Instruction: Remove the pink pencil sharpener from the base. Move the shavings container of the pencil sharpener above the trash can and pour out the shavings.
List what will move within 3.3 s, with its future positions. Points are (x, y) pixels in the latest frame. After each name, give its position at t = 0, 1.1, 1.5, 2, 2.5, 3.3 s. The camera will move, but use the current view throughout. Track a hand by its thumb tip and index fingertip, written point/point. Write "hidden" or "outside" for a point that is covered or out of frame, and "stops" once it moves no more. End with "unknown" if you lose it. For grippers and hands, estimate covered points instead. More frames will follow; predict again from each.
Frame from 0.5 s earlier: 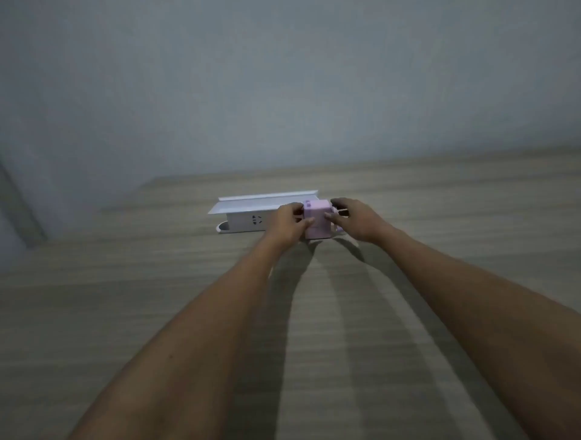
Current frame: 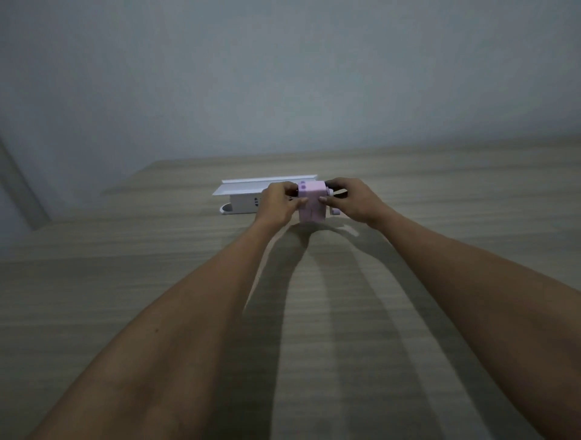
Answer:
pink pencil sharpener: (312, 201) (309, 278) (311, 275) (313, 276) (306, 271) (306, 271)
translucent pink shavings container: hidden hidden (297, 309) (254, 297) (315, 240) outside
left hand: (304, 201)/(300, 193) (296, 314)/(281, 275) (300, 325)/(295, 279) (246, 319)/(235, 273) (305, 273)/(287, 219) outside
right hand: (324, 200)/(325, 189) (325, 304)/(326, 268) (325, 309)/(322, 277) (326, 311)/(323, 274) (337, 273)/(330, 231) unknown

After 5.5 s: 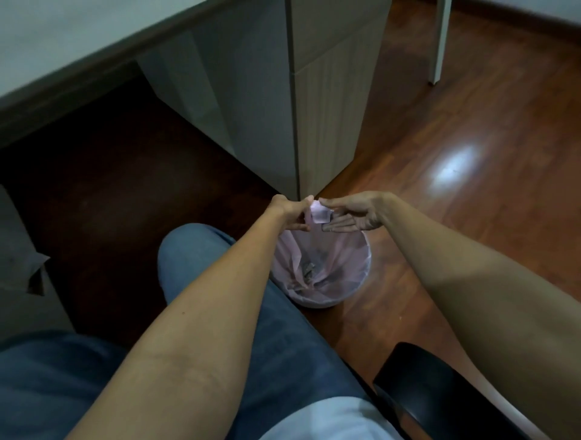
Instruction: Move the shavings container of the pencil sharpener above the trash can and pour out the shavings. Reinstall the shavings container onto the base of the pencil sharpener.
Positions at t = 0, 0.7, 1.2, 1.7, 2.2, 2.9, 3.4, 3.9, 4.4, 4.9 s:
translucent pink shavings container: (320, 212) (308, 102) outside outside outside outside outside outside outside hidden
left hand: (315, 201)/(301, 214) (303, 126)/(294, 101) outside outside outside outside outside outside outside outside
right hand: (319, 204)/(323, 214) (319, 124)/(318, 100) outside outside outside outside outside outside outside outside

